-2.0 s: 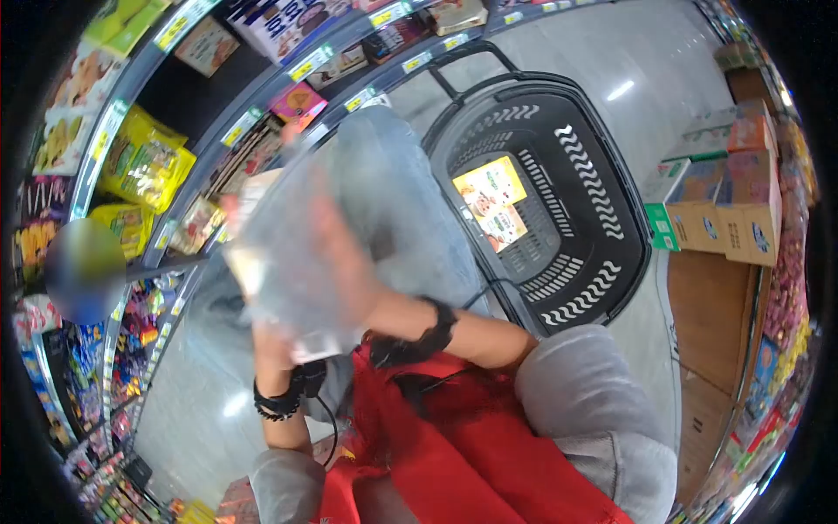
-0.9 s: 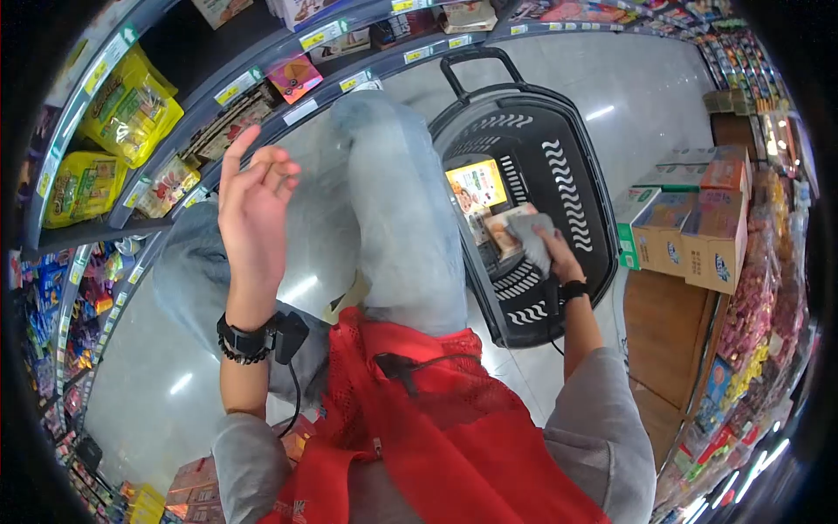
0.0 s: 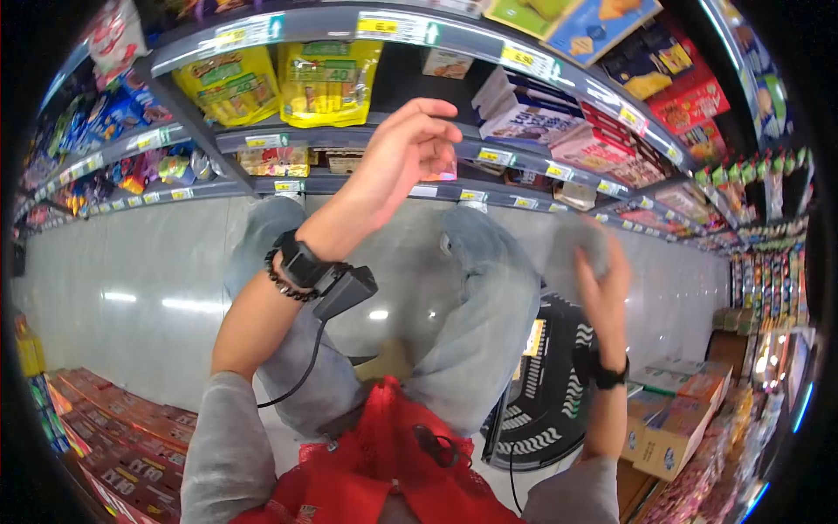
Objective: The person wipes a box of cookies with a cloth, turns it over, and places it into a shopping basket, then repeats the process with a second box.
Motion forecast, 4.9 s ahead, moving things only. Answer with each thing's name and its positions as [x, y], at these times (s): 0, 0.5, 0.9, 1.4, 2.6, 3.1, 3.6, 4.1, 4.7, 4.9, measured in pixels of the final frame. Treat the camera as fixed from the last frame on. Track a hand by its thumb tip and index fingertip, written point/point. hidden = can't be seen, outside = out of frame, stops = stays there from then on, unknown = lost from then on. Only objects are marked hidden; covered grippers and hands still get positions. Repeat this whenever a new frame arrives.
gray cleaning cloth: [574, 255] [445, 69] [436, 91] [442, 120] [396, 160] [453, 134] [388, 174] [410, 183] [421, 152] [392, 175]
cream oat cookie box: [448, 63] [433, 60] [417, 75] [425, 185] [366, 158] [400, 187] [368, 157] [383, 139] stops
left hand: [441, 126]/[453, 115] [373, 146]/[381, 121] [361, 126]/[365, 101] [390, 150]/[437, 147] [324, 151]/[375, 132] [364, 171]/[407, 164] [345, 154]/[376, 137] [388, 178]/[396, 138] [352, 118]/[343, 87] [370, 136]/[356, 99]
right hand: [586, 255]/[588, 225] [436, 64]/[448, 39] [446, 84]/[421, 57] [460, 92]/[481, 45] [412, 156]/[427, 103] [465, 134]/[466, 103] [401, 179]/[427, 127] [382, 204]/[445, 125] [426, 152]/[429, 128] [392, 184]/[413, 133]

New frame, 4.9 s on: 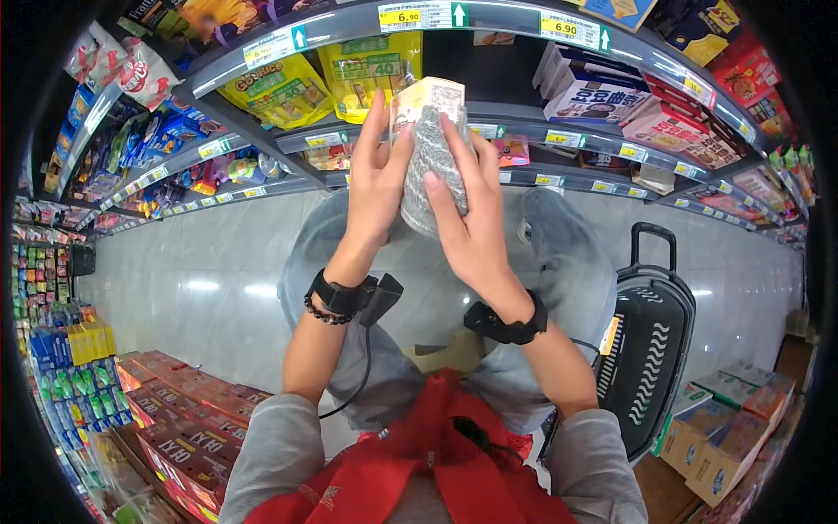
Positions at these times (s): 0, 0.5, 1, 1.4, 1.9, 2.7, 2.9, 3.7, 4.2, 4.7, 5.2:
gray cleaning cloth: [431, 170] [460, 179] [435, 165] [528, 142] [473, 172] [477, 170] [432, 187] [432, 195] [432, 187] [450, 197] [527, 146]
cream oat cookie box: [427, 131] [457, 135] [406, 167] [460, 206] [448, 223] [442, 183] [396, 166] [410, 153] [433, 156] [412, 156] [478, 194]
left hand: [407, 131]/[389, 94] [448, 145]/[435, 101] [362, 152]/[408, 132] [454, 196]/[478, 166] [460, 206]/[449, 117] [432, 177]/[435, 115] [372, 154]/[399, 121] [416, 141]/[406, 112] [427, 146]/[429, 122] [387, 131]/[401, 114] [442, 164]/[465, 149]
right hand: [431, 180]/[449, 123] [464, 181]/[478, 123] [445, 176]/[472, 122] [520, 143]/[508, 127] [485, 176]/[516, 114] [461, 186]/[506, 103] [422, 195]/[460, 119] [458, 159]/[448, 127] [459, 157]/[470, 126] [448, 175]/[458, 139] [539, 132]/[540, 113]

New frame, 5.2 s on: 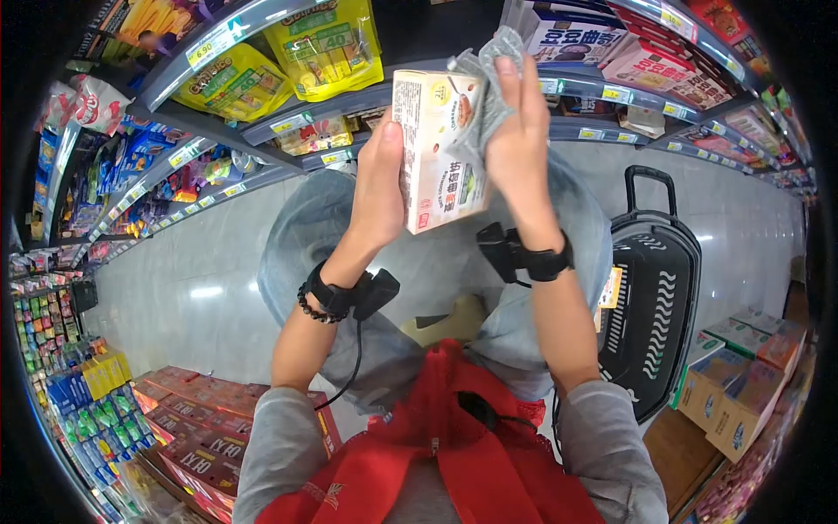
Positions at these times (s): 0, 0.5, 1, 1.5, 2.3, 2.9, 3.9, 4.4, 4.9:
gray cleaning cloth: [490, 89] [436, 145] [426, 149] [426, 153] [491, 114] [497, 110] [485, 134] [396, 173] [443, 176]
cream oat cookie box: [441, 148] [395, 139] [379, 117] [410, 113] [443, 136] [442, 142] [422, 159] [352, 112] [395, 120]
left hand: [392, 122]/[421, 103] [330, 122]/[364, 104] [330, 113]/[339, 86] [427, 129]/[369, 62] [458, 165]/[417, 79] [460, 155]/[436, 91] [399, 147]/[428, 130] [283, 116]/[320, 88] [311, 126]/[330, 98]
right hand: [500, 71]/[500, 53] [444, 98]/[471, 47] [411, 124]/[458, 44] [410, 142]/[443, 84] [490, 86]/[483, 46] [499, 88]/[466, 79] [468, 110]/[479, 78] [389, 148]/[411, 94] [457, 126]/[439, 109]

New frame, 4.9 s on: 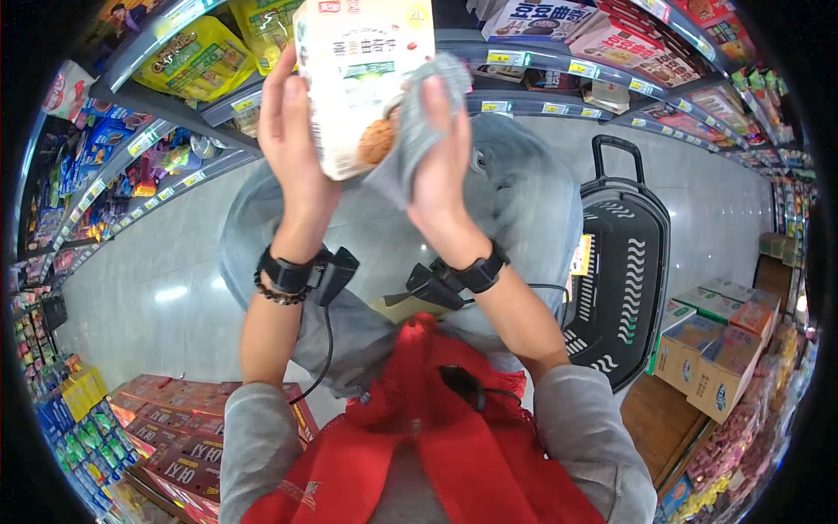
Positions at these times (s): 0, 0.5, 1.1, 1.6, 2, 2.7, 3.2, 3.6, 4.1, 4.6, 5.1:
gray cleaning cloth: [419, 131] [377, 86] [606, 262] [591, 317] [566, 318] [589, 276] [647, 193] [439, 14] outside [401, 33] [360, 22]
cream oat cookie box: [367, 81] [300, 66] [564, 233] [574, 298] [552, 291] [566, 283] [576, 280] hidden hidden hidden hidden
cream oat cookie box: outside outside outside outside outside outside outside outside outside [380, 41] [389, 157]
left hand: [284, 80]/[303, 56] [268, 90]/[278, 67] [508, 224]/[519, 155] [489, 182]/[497, 180] [499, 181]/[505, 180] [477, 178]/[487, 169] [490, 184]/[502, 175] [490, 243]/[493, 241] [503, 244]/[494, 241] [392, 91]/[404, 90] [330, 89]/[387, 89]
right hand: [435, 79]/[415, 66] [401, 30]/[421, 7] [606, 229]/[609, 176] [597, 301]/[596, 299] [571, 298]/[570, 293] [579, 250]/[574, 252] [643, 172]/[649, 148] [418, 0]/outside outside [434, 57]/[392, 9] outside

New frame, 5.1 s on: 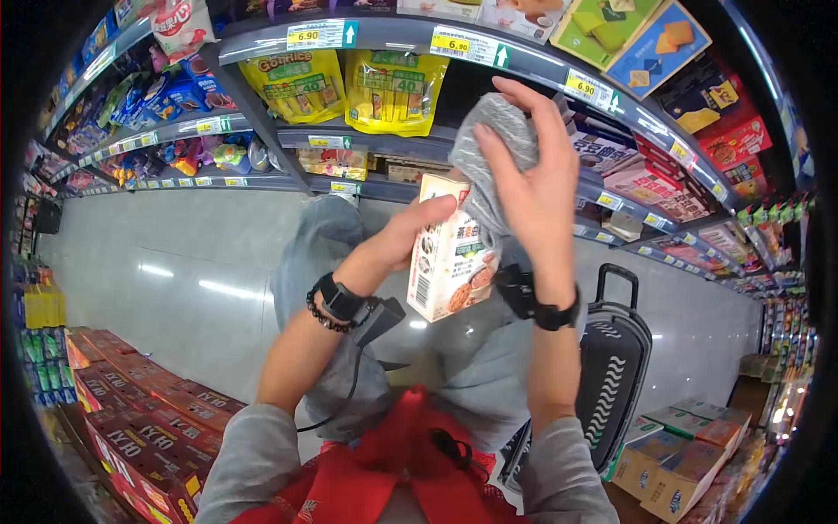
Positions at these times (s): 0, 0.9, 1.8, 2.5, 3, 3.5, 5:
gray cleaning cloth: [494, 157] [432, 188] [506, 152] [474, 161] [465, 154] [483, 163] [449, 176]
cream oat cookie box: [453, 252] [391, 192] [445, 186] [430, 177] [421, 179] [432, 186] [407, 177]
left hand: [439, 187]/[474, 200] [383, 164]/[400, 114] [455, 218]/[424, 147] [442, 209]/[414, 149] [421, 207]/[409, 158] [428, 209]/[407, 160] [370, 192]/[420, 169]
right hand: [493, 129]/[505, 89] [401, 249]/[430, 142] [491, 166]/[474, 143] [473, 177]/[493, 114] [464, 169]/[476, 119] [491, 154]/[484, 111] [435, 191]/[477, 139]

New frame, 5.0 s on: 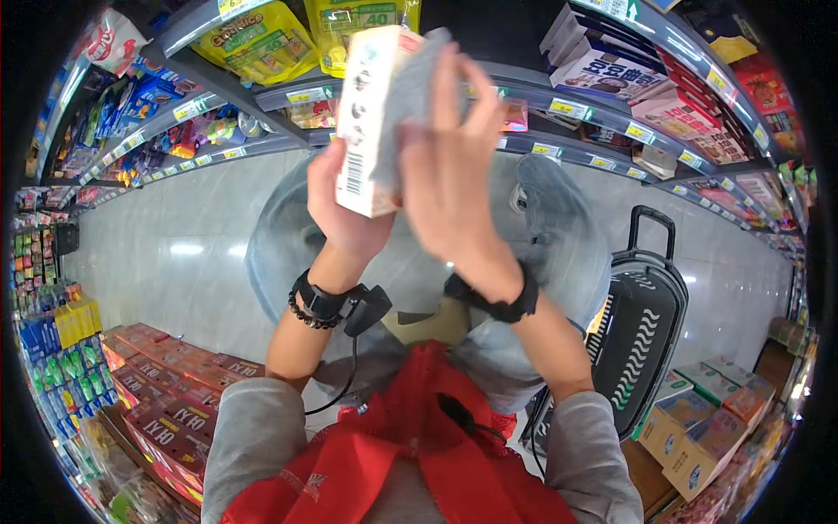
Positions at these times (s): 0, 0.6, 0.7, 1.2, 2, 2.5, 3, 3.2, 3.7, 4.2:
gray cleaning cloth: [412, 111] [372, 144] [402, 115] [454, 106] [515, 103] [465, 117] [470, 132] [471, 110] [447, 107] [398, 134]
cream oat cookie box: [376, 121] [379, 109] [384, 123] [403, 136] [435, 128] [407, 132] [411, 174] [411, 171] [396, 137] [372, 117]
left hand: [318, 149]/[378, 109] [324, 150]/[348, 102] [349, 146]/[363, 94] [360, 159]/[377, 94] [355, 120]/[379, 72] [379, 118]/[374, 84] [391, 149]/[404, 125] [390, 140]/[402, 122] [354, 121]/[373, 105] [332, 122]/[363, 110]
right hand: [396, 133]/[444, 60] [366, 167]/[395, 72] [401, 126]/[441, 47] [443, 101]/[488, 44] [529, 90]/[467, 70] [489, 95]/[461, 77] [443, 132]/[426, 108] [444, 119]/[452, 106] [435, 111]/[470, 65] [397, 143]/[434, 77]

